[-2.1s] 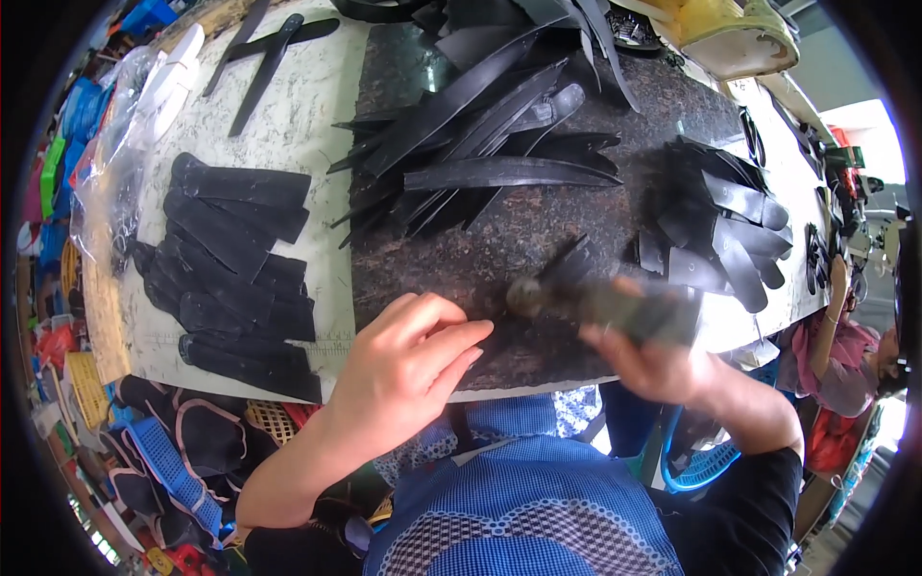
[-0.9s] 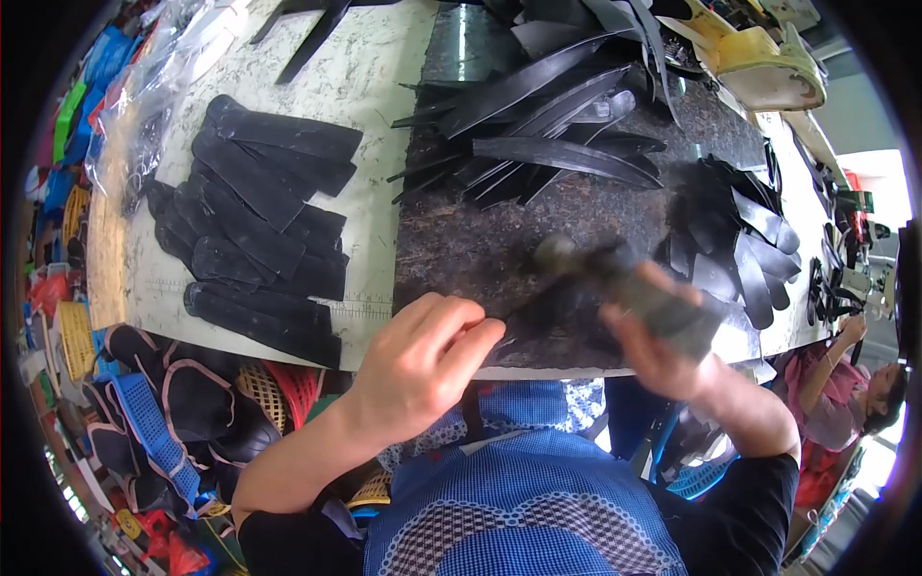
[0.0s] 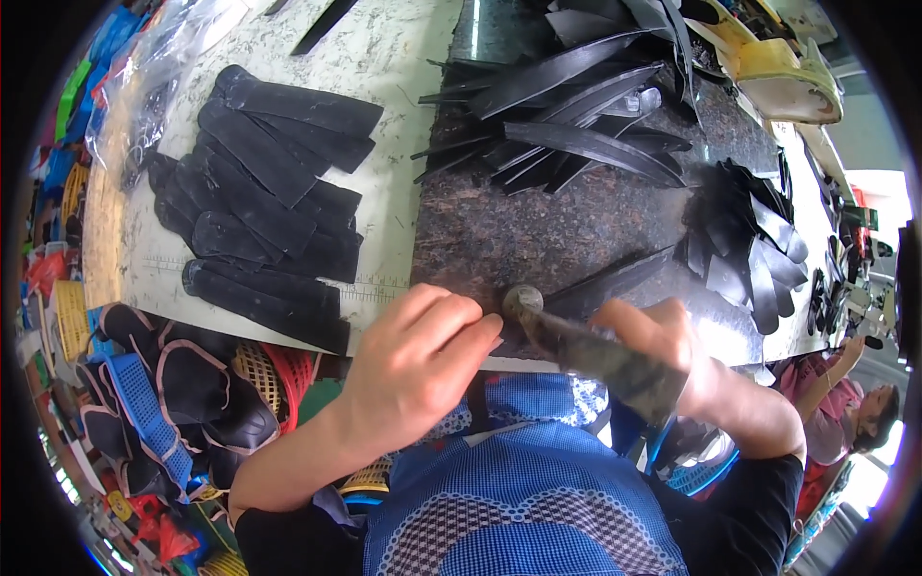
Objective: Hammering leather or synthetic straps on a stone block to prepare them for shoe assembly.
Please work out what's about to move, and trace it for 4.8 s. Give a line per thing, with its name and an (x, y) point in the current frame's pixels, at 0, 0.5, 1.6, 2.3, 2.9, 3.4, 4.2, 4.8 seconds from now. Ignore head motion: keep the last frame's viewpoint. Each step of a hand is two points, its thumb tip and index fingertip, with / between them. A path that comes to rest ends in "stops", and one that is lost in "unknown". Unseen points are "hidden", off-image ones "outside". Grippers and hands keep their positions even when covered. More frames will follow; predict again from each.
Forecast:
metal cobbler's hammer: (598, 353) (598, 338) (624, 364) (639, 338) (631, 360) (634, 349) (610, 367) (615, 369)
black leather strap: (583, 295) (580, 295) (544, 343) (566, 342) (551, 349) (558, 350) (551, 365) (548, 366)
left hand: (484, 343)/(492, 326) (482, 347)/(483, 333) (479, 344)/(480, 323) (507, 333)/(512, 321) (514, 342)/(518, 328) (507, 337)/(521, 323) (520, 340)/(524, 324) (527, 344)/(532, 327)
right hand: (595, 361)/(603, 331) (578, 367)/(586, 337) (595, 372)/(610, 349) (611, 362)/(625, 340) (605, 357)/(622, 333) (607, 353)/(622, 330) (608, 362)/(626, 340) (613, 360)/(630, 341)

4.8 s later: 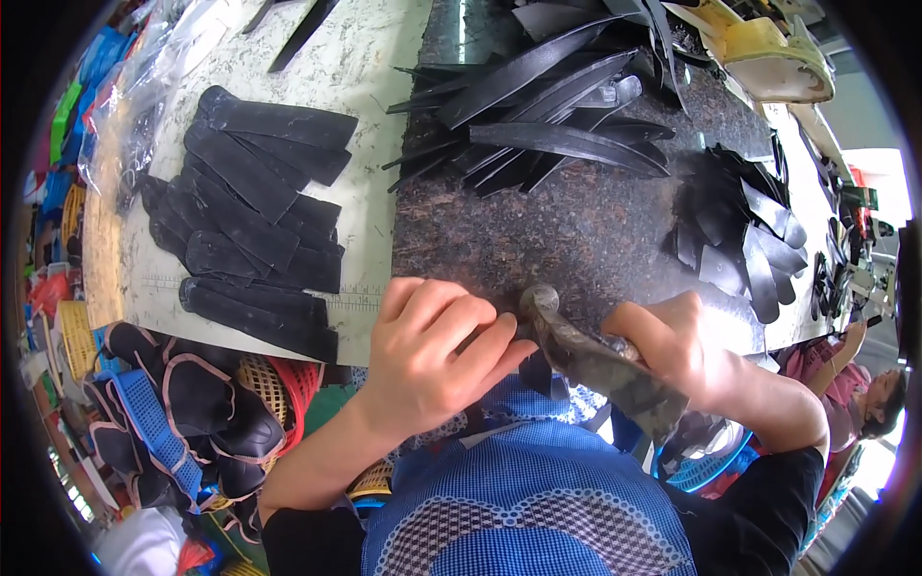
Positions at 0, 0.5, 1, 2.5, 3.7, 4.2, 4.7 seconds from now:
metal cobbler's hammer: (605, 367) (638, 339) (621, 339) (679, 273) (643, 260) (622, 296) (591, 332)
black leather strap: (536, 366) (536, 351) (534, 358) (591, 256) (553, 278) (588, 242) (567, 257)
left hand: (514, 344)/(517, 327) (523, 325)/(531, 313) (526, 327)/(538, 315) (552, 272)/(581, 247) (510, 302)/(523, 289) (499, 312)/(524, 277) (472, 344)/(488, 312)
right hand: (603, 357)/(619, 338) (627, 346)/(641, 318) (624, 341)/(646, 323) (664, 289)/(665, 267) (626, 294)/(630, 283) (610, 310)/(609, 279) (590, 323)/(593, 316)

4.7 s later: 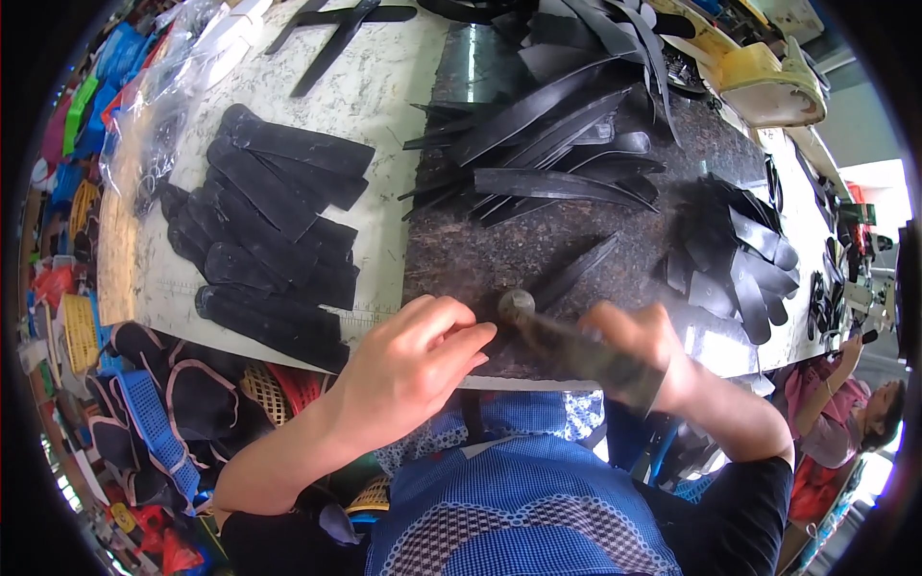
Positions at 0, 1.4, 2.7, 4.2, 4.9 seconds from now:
metal cobbler's hammer: (583, 353) (615, 261) (327, 185) (689, 279) (662, 335)
black leather strap: (562, 284) (556, 239) (318, 97) (296, 156) (296, 156)
black leather strap: hidden hidden hidden (606, 277) (577, 295)
left hand: (474, 362)/(489, 333) (499, 348)/(499, 322) (300, 110)/(299, 95) (567, 296)/(600, 278) (539, 321)/(571, 296)
right hand: (582, 344)/(586, 337) (599, 310)/(607, 326) (354, 214)/(381, 201) (669, 319)/(677, 298) (644, 344)/(657, 322)

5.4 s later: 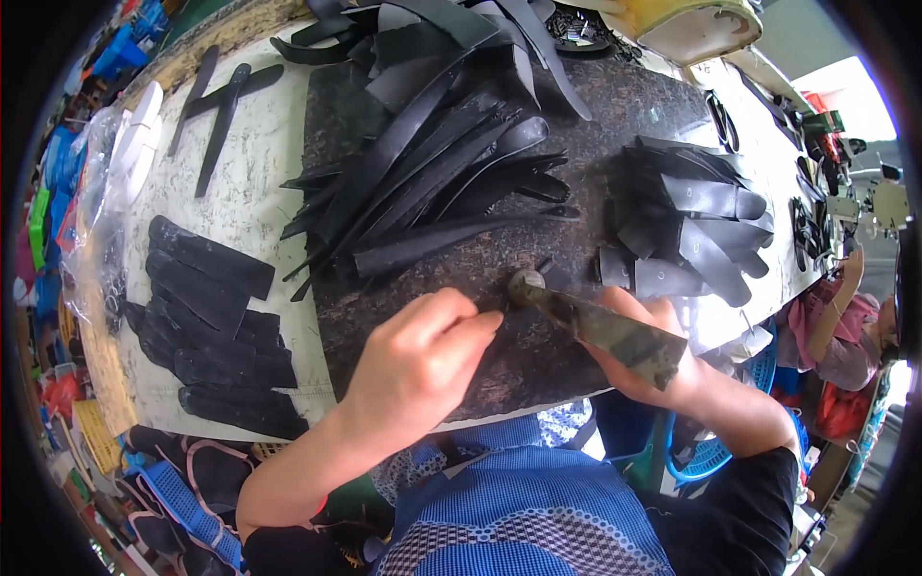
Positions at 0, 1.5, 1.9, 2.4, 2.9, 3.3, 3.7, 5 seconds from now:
metal cobbler's hammer: (602, 327) (570, 375) (586, 326) (535, 391) (515, 411) (553, 373) (534, 368) (562, 396)
black leather strap: (536, 274) (524, 303) (515, 301) (499, 321) (485, 330) (506, 333) (508, 332) (492, 408)
left hand: (476, 342)/(494, 314) (449, 371)/(453, 353) (432, 393)/(440, 371) (425, 403)/(422, 389) (417, 412)/(410, 399) (420, 395)/(414, 390) (432, 398)/(421, 395) (434, 376)/(427, 360)
right hand: (589, 345)/(598, 318) (565, 356)/(564, 344) (552, 374)/(550, 355) (535, 377)/(527, 361) (518, 407)/(513, 383) (530, 392)/(522, 373) (525, 393)/(512, 370) (549, 413)/(555, 392)

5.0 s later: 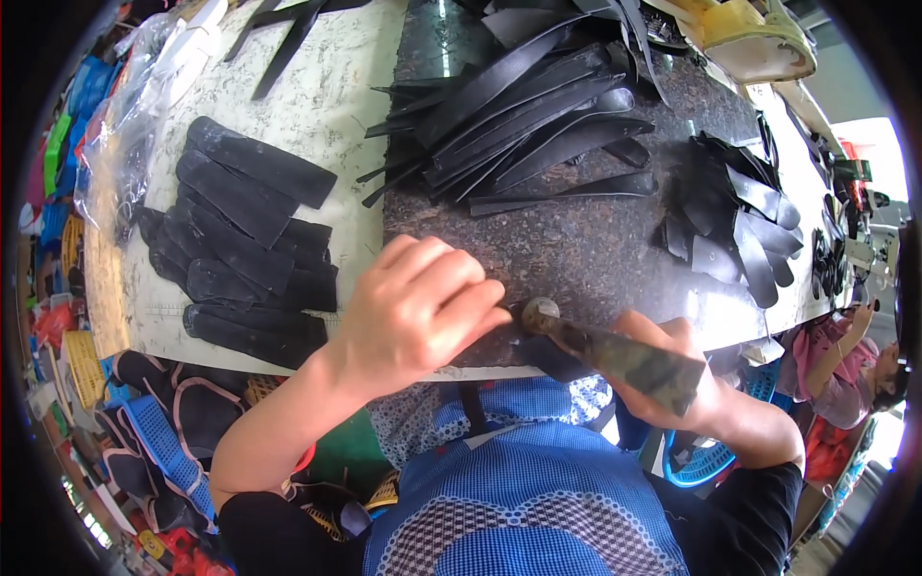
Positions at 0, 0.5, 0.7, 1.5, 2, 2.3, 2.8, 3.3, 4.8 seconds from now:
metal cobbler's hammer: (617, 356) (605, 337) (590, 331) (595, 331) (584, 339) (593, 349) (626, 279) (627, 208) (627, 208)
black leather strap: (550, 357) (537, 349) (535, 348) (536, 346) (533, 355) (529, 355) (527, 347) (523, 353) (527, 360)
left hand: (491, 318)/(493, 297) (487, 344)/(496, 321) (480, 337)/(491, 317) (496, 345)/(497, 328) (494, 343)/(500, 327) (490, 342)/(497, 326) (501, 336)/(498, 318) (491, 319)/(494, 314) (502, 340)/(501, 325)
right hand: (601, 372)/(611, 350) (595, 342)/(606, 321) (588, 343)/(602, 322) (590, 347)/(606, 323) (591, 351)/(605, 330) (596, 352)/(610, 328) (653, 302)/(664, 274) (556, 388)/(542, 362) (528, 306)/(553, 300)

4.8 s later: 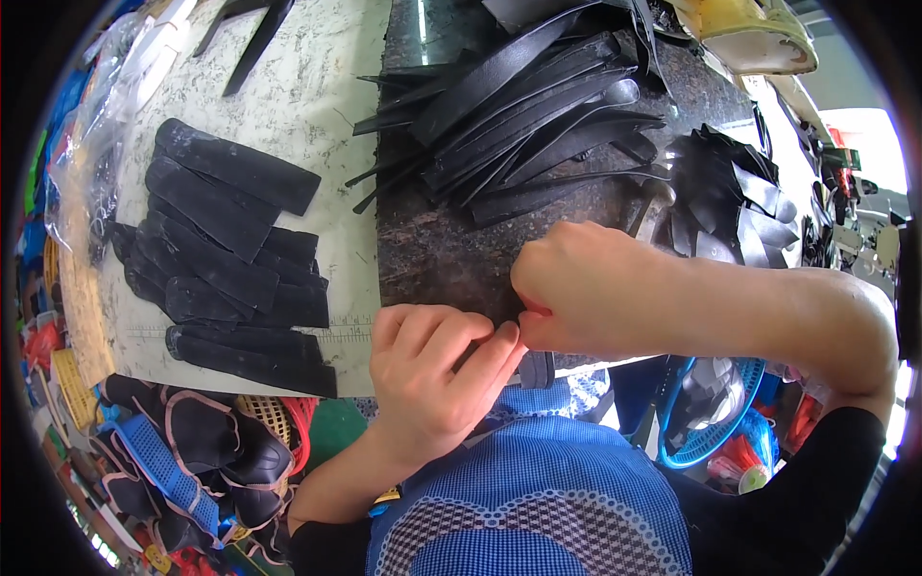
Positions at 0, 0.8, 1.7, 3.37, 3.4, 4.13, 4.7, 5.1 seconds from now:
metal cobbler's hammer: (648, 223) (648, 223) (703, 278) (687, 254) (681, 280) (649, 285) (650, 241) (581, 352)
black leather strap: (536, 367) (537, 361) (508, 351) (566, 284) (563, 288) (528, 313) (538, 289) (544, 282)
left hand: (509, 346)/(509, 333) (518, 349)/(515, 342) (539, 280)/(549, 273) (530, 317)/(547, 285) (528, 318)/(543, 286) (488, 359)/(497, 333) (482, 352)/(498, 315) (459, 360)/(466, 335)
right hand: (536, 311)/(560, 303) (543, 328)/(565, 319) (676, 314)/(684, 287) (643, 294)/(663, 278) (635, 310)/(655, 294) (604, 333)/(610, 314) (612, 296)/(614, 285) (576, 339)/(579, 312)

